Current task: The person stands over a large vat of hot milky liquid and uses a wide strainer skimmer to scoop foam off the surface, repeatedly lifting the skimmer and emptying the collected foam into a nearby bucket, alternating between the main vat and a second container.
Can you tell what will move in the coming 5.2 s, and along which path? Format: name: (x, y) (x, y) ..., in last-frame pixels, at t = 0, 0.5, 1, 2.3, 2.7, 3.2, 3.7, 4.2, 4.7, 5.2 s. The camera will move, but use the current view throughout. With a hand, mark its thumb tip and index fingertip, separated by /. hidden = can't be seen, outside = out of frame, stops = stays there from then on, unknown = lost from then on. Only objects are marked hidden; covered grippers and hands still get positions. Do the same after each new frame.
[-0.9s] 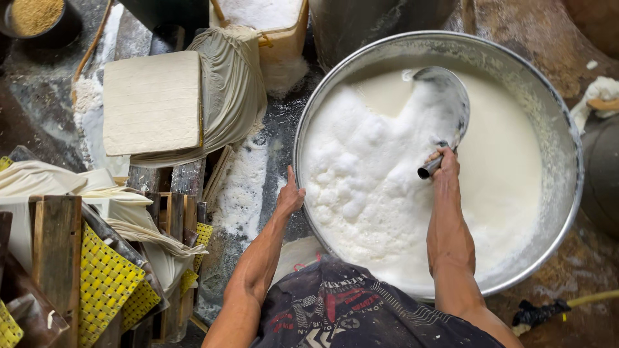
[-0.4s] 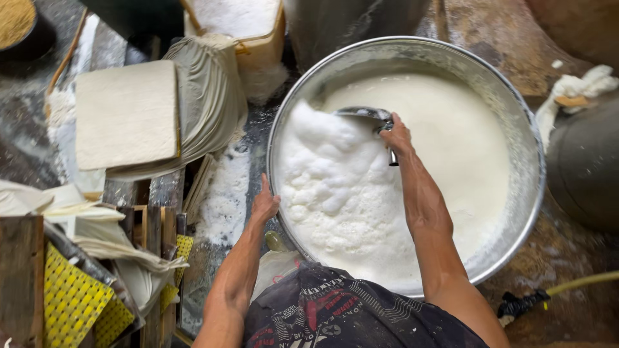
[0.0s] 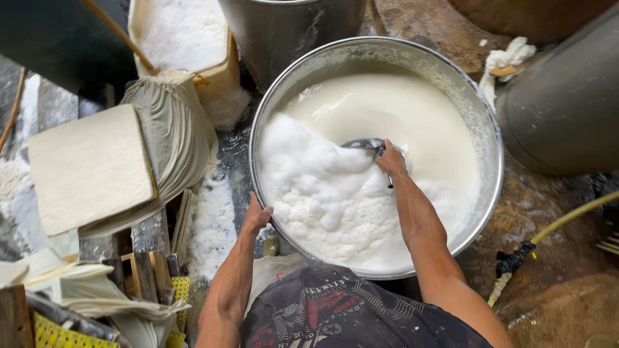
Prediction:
wide metal scoop with short handle: (368, 148) (390, 198) (352, 225) outside outside outside (375, 299) (456, 316) outside outside
left hand: (273, 205)/(248, 187) (284, 208)/(283, 210) (286, 207)/(287, 204) (314, 278)/(310, 268) (311, 263)/(314, 249) (305, 242)/(305, 239) (285, 220)/(287, 220) (319, 256)/(323, 251) (342, 331)/(347, 323) (335, 330)/(342, 319)
right hand: (377, 157)/(383, 133) (386, 206)/(410, 184) (360, 253)/(384, 235) outside outside outside (339, 342)/outside (398, 347)/(397, 347) outside outside

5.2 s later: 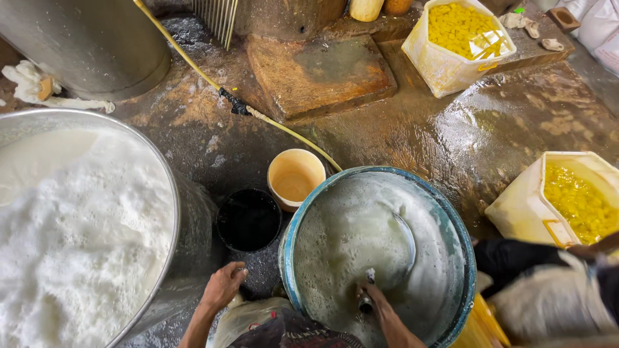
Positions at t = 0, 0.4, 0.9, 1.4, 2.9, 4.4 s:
wide metal scoop with short handle: (385, 249) (381, 229) (302, 209) (197, 200) (377, 239) (165, 160)
left hand: (245, 272)/(241, 264) (223, 281)/(219, 274) (169, 319)/(169, 315) (132, 330)/(136, 324) (283, 256)/(281, 245) (97, 346)/outside
right hand: (358, 279)/(356, 287) (383, 273)/(385, 281) (326, 258)/(326, 267) (232, 236)/(239, 240) (363, 267)/(362, 272) (210, 195)/(211, 197)

